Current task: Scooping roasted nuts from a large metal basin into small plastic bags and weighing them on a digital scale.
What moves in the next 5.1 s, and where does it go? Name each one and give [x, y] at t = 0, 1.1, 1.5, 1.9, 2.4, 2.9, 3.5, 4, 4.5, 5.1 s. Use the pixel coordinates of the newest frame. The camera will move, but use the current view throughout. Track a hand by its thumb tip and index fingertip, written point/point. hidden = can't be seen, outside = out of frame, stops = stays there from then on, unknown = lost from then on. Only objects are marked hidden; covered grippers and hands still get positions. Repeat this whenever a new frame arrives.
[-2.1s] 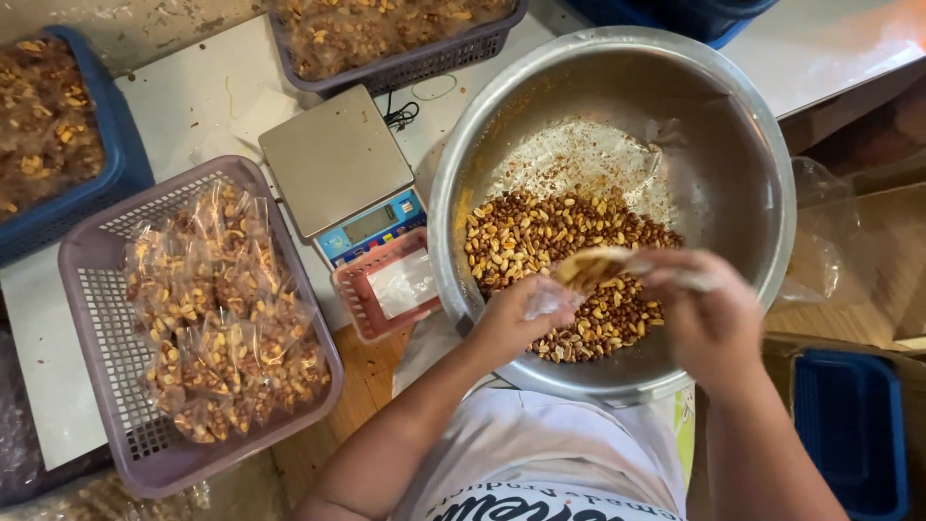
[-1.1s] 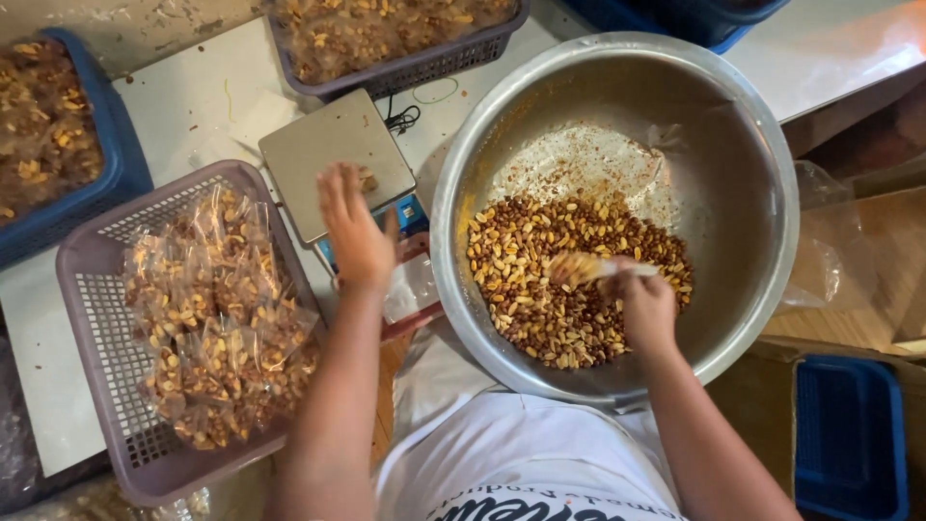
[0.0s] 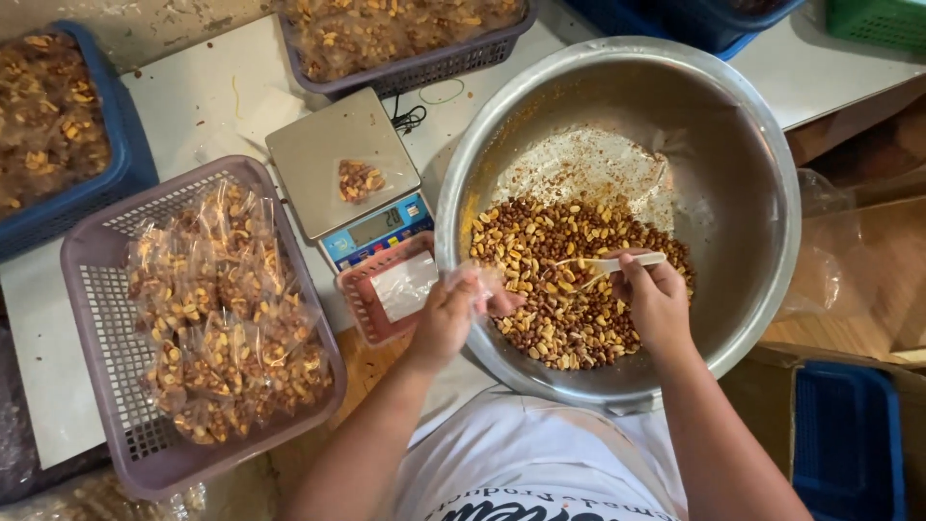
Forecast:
white plastic spoon: [608, 265] [645, 251] [649, 260] [693, 293] [687, 295] [692, 299] [655, 315] [614, 331] [592, 316] [681, 292]
small clear bag of nuts: [360, 179] [360, 179] [360, 179] [355, 183] [348, 186] [547, 280] hidden hidden hidden hidden
small clear bag of nuts: [475, 287] [551, 292] [559, 290] [373, 164] [326, 164] [326, 164] [326, 164] [375, 189] [279, 388] hidden
left hand: [472, 272]/[498, 309] [561, 319]/[553, 302] [568, 316]/[569, 282] [383, 170]/[387, 170] [369, 182]/[366, 178] [540, 265]/[552, 236] [439, 225]/[447, 224] [365, 196]/[355, 165] [298, 371]/[281, 367] [399, 229]/[398, 216]
right hand: [626, 258]/[610, 258] [677, 252]/[657, 249] [676, 276]/[658, 267] [725, 300]/[712, 290] [720, 301]/[704, 293] [727, 304]/[712, 295] [678, 323]/[665, 313] [631, 329]/[623, 326] [616, 309]/[605, 309] [707, 297]/[697, 290]

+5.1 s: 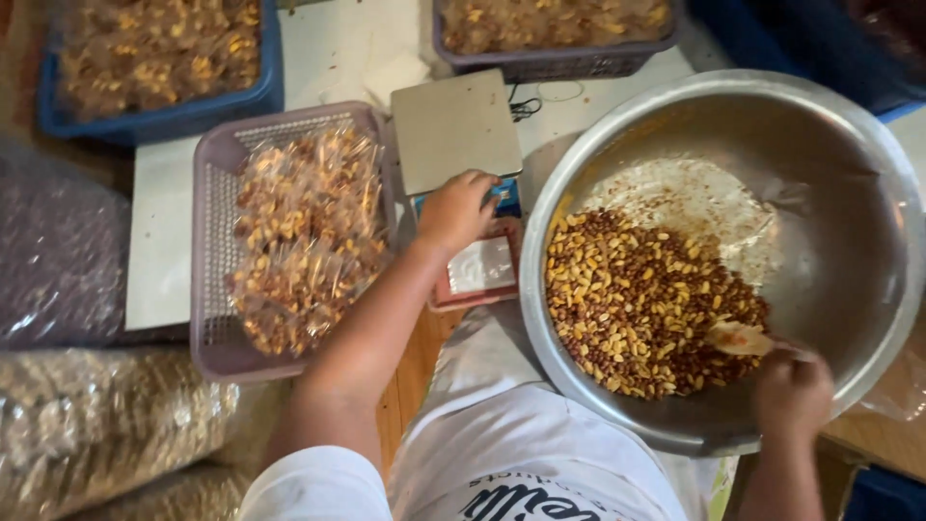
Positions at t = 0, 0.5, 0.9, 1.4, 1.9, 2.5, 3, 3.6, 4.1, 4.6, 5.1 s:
white plastic spoon: [755, 343] [650, 355] [676, 338] [690, 310] [659, 307] [717, 241] [636, 307] [622, 325] [647, 316] [681, 301] [755, 272]
small clear bag of nuts: hidden hidden hidden [505, 127] [542, 160] [644, 256] [522, 114] [451, 125] stops
small clear bag of nuts: hidden hidden hidden hidden hidden hidden hidden hidden [517, 192] [606, 244] [627, 283]
left hand: [495, 202]/[496, 190] [484, 266]/[496, 251] [491, 265]/[492, 249] [507, 115]/[514, 118] [553, 157]/[542, 153] [643, 287]/[647, 251] [545, 117]/[541, 114] [475, 269]/[480, 270] [514, 187]/[518, 178] [600, 244]/[618, 261] [629, 294]/[635, 303]
right hand: [784, 356]/[773, 346] [668, 348]/[655, 350] [707, 339]/[686, 337] [715, 315]/[699, 311] [691, 311]/[674, 313] [760, 253]/[739, 238] [658, 309]/[638, 311] [651, 318]/[633, 319] [680, 317]/[661, 311] [717, 300]/[699, 292] [800, 268]/[770, 264]

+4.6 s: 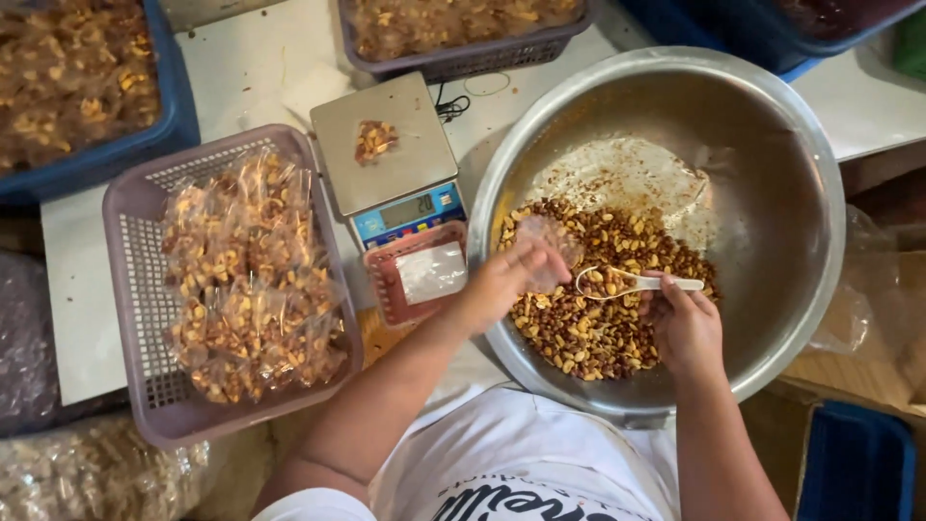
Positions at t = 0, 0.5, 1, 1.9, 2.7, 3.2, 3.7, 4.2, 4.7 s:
white plastic spoon: [634, 284] [694, 251] [652, 265] [727, 310] [740, 322] stops
small clear bag of nuts: [378, 140] [378, 140] [378, 140] [411, 132] [584, 309] [394, 125] [370, 132] stops
small clear bag of nuts: [544, 249] [574, 281] [589, 288] hidden [380, 164] [399, 172] [417, 180] [556, 283] [484, 211]
left hand: [541, 247]/[562, 261] [580, 289]/[587, 297] [600, 311]/[596, 286] [429, 140]/[401, 108] [578, 277]/[608, 285] [404, 125]/[411, 116] [404, 177]/[403, 178] [557, 266]/[574, 246] [477, 209]/[491, 215]
right hand: [666, 278]/[649, 272] [733, 243]/[706, 241] [694, 279]/[670, 263] [769, 317]/[748, 306] [784, 328]/[763, 319] [774, 332]/[753, 322] stops

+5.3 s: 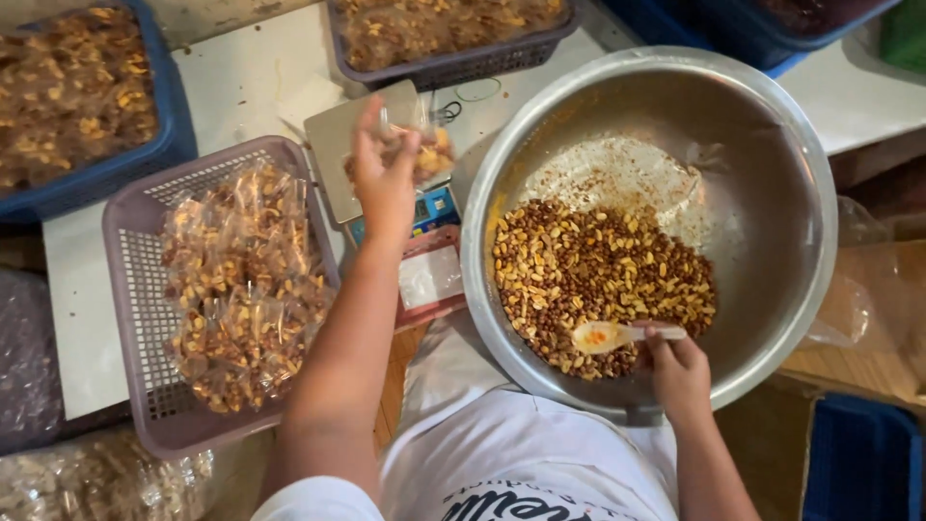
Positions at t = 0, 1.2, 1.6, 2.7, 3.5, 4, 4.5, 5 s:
white plastic spoon: [624, 334] [691, 291] [700, 282] [730, 316] [737, 324] [737, 328] [735, 326] [743, 331]
small clear bag of nuts: [424, 148] [579, 319] [583, 316] [372, 180] [372, 180] [390, 169] [444, 188] [557, 305]
small clear bag of nuts: [356, 168] [356, 168] [356, 168] [552, 277] [565, 313] [376, 140] [370, 151] [370, 151]
left hand: [409, 137]/[389, 113] [575, 348]/[595, 287] [590, 321]/[601, 308] [551, 264]/[551, 255] [567, 278]/[586, 285] [405, 163]/[398, 155] [426, 170]/[425, 175] [560, 283]/[583, 282]
right hand: [654, 330]/[639, 328] [727, 291]/[706, 283] [740, 278]/[726, 272] [771, 316]/[754, 309] [779, 327]/[762, 320] [779, 327]/[761, 320] [775, 326]/[758, 320] [785, 331]/[766, 325]

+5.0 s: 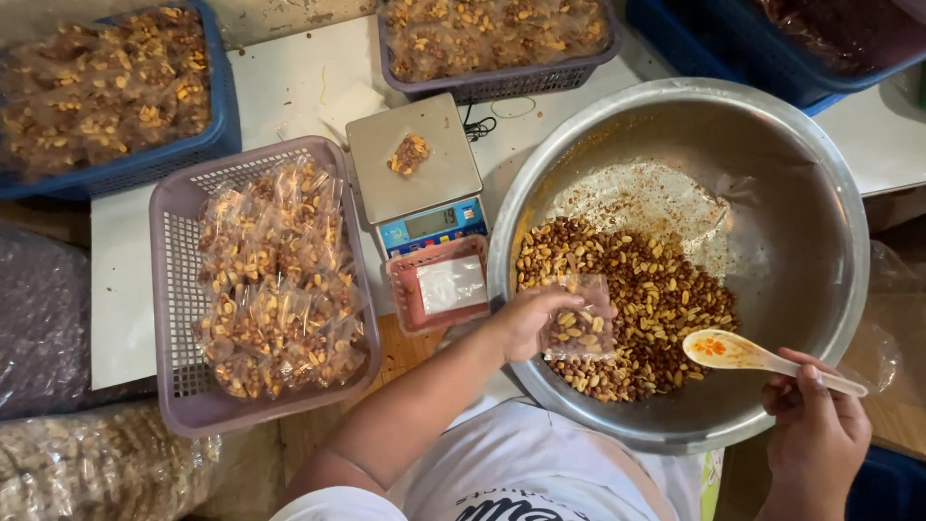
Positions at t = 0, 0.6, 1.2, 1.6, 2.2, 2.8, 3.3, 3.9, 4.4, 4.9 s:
white plastic spoon: [764, 360] [746, 355] [729, 316] [716, 322] [782, 347] [789, 376] [907, 376] [772, 351] [668, 326] [684, 308]
large metal basin: [679, 265] [679, 265] [679, 265] [679, 265] [679, 265] [676, 256] [744, 215] [665, 259] [674, 255] [674, 255]
small clear bag of nuts: [408, 155] [408, 155] [294, 317] [262, 333] hidden hidden hidden hidden hidden hidden
small clear bag of nuts: hidden hidden hidden hidden hidden hidden hidden hidden [462, 277] [576, 299]
left hand: [581, 297]/[605, 298] [425, 207]/[434, 199] [300, 296]/[291, 289] [273, 329]/[285, 331] [508, 283]/[487, 253] [504, 233]/[493, 203] [459, 277]/[444, 259] [457, 285]/[461, 276] [446, 254]/[450, 259] [578, 297]/[600, 311]
right hand: [808, 364]/[788, 356] [787, 358]/[771, 351] [762, 304]/[753, 305] [772, 324]/[758, 314] [822, 353]/[816, 347] [831, 386]/[821, 382] outside [806, 360]/[801, 355] [693, 320]/[683, 325] [722, 301]/[704, 301]

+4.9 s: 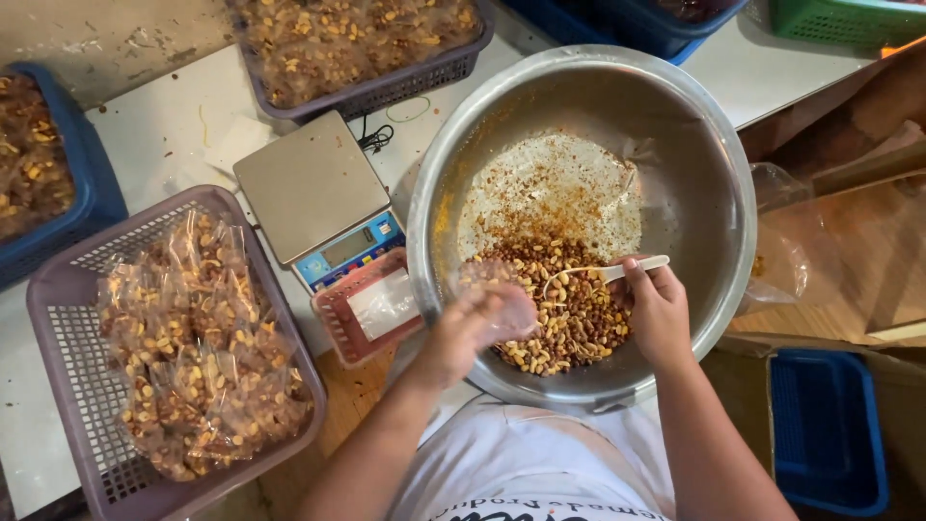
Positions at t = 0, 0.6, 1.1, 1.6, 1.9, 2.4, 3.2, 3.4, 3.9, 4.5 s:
white plastic spoon: [600, 275] [591, 281] [583, 306] [582, 291] [580, 282] [578, 289] [594, 271] [608, 269] [589, 315] [580, 303]
small clear bag of nuts: [489, 297] [548, 306] [417, 217] [309, 199] [309, 199] [309, 199] [309, 199] [309, 199] [322, 210] [165, 446]
small clear bag of nuts: hidden hidden hidden hidden [392, 294] [402, 280] [523, 312] [501, 304] [290, 189] [223, 236]
left hand: [492, 294]/[518, 302] [560, 337]/[545, 315] [400, 219]/[412, 227] [402, 303]/[385, 285] [395, 327]/[385, 292] [391, 268]/[411, 242] [541, 334]/[540, 303] [503, 292]/[516, 291] [337, 207]/[326, 190] [156, 441]/[173, 421]
right hand: [631, 261]/[616, 265] [616, 277]/[603, 277] [594, 298]/[583, 311] [611, 278]/[598, 281] [600, 282]/[592, 289] [597, 278]/[584, 281] [622, 280]/[605, 278] [634, 274]/[625, 264] [608, 305]/[598, 308] [602, 290]/[592, 289]

